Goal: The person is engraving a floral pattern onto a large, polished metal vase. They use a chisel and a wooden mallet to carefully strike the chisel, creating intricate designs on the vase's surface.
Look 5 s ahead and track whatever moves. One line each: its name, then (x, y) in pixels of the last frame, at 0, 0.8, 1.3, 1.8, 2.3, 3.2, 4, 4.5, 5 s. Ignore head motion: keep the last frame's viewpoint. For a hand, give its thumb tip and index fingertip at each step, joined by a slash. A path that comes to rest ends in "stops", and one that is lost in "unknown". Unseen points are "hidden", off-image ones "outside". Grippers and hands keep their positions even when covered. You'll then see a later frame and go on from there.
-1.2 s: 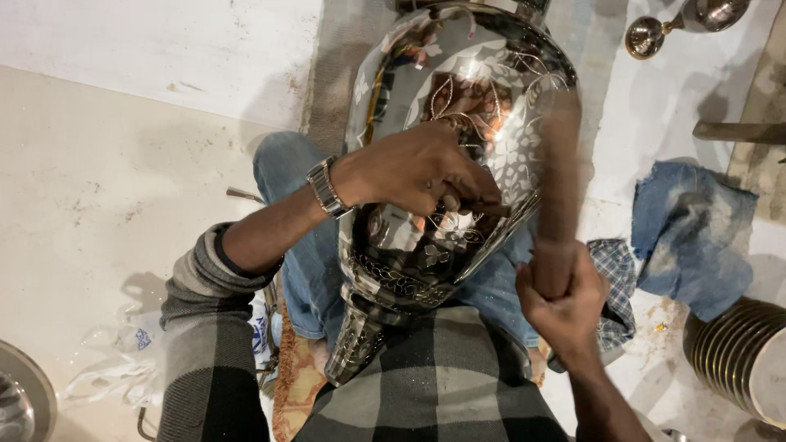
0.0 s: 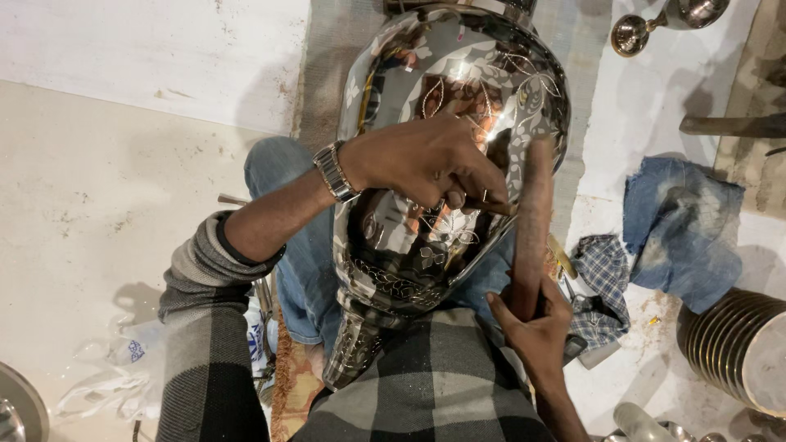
wooden mallet stick: (532, 231) (541, 163) (464, 95) (551, 230) (595, 129) (684, 205) (565, 280) (581, 274) (544, 284)
small metal chisel: (489, 206) (458, 166) (392, 140) (448, 139) (457, 152) (482, 175) (492, 207) (493, 193) (484, 228)
left hand: (457, 189)/(497, 195) (429, 185)/(462, 165) (405, 154)/(395, 125) (422, 170)/(448, 128) (438, 163)/(461, 145) (434, 182)/(482, 166) (453, 185)/(494, 189) (451, 181)/(495, 188) (467, 203)/(492, 216)
right hand: (494, 299)/(514, 282) (603, 249)/(598, 230) (561, 175)/(556, 143) (502, 285)/(511, 279) (545, 222)/(561, 199) (565, 258)/(580, 253) (520, 283)/(527, 297) (532, 287)/(542, 296) (521, 291)/(532, 297)

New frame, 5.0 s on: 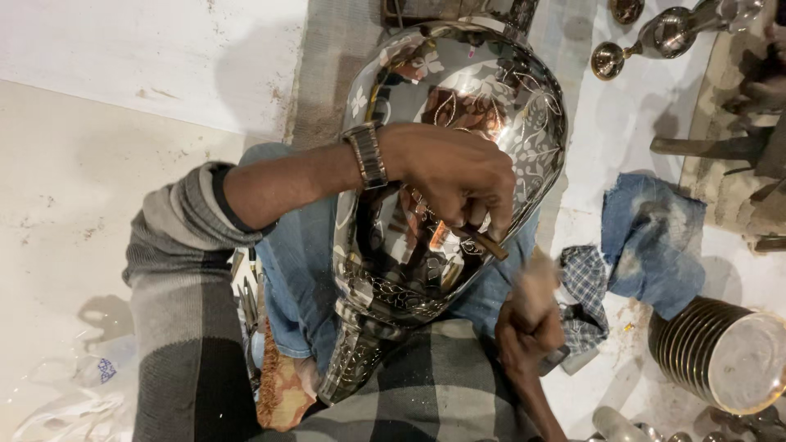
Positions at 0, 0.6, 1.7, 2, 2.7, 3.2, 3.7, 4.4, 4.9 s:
wooden mallet stick: (533, 295) (520, 313) (573, 344) (564, 345) (533, 358) (573, 344) (602, 298) (574, 274) (663, 124)
small metal chisel: (484, 241) (468, 253) (491, 251) (489, 251) (469, 262) (489, 242) (496, 223) (496, 204) (471, 166)
left hand: (467, 216)/(492, 229) (462, 222)/(481, 222) (467, 213)/(501, 233) (471, 225)/(499, 236) (457, 233)/(470, 242) (464, 215)/(491, 231) (471, 203)/(494, 219) (446, 195)/(488, 197) (434, 185)/(462, 167)
right hand: (511, 302)/(522, 308) (503, 312)/(527, 301) (505, 303)/(528, 302) (509, 294)/(519, 295) (512, 286)/(518, 292) (505, 294)/(506, 294) (522, 295)/(540, 295) (543, 284)/(554, 274) (585, 214)/(593, 211)

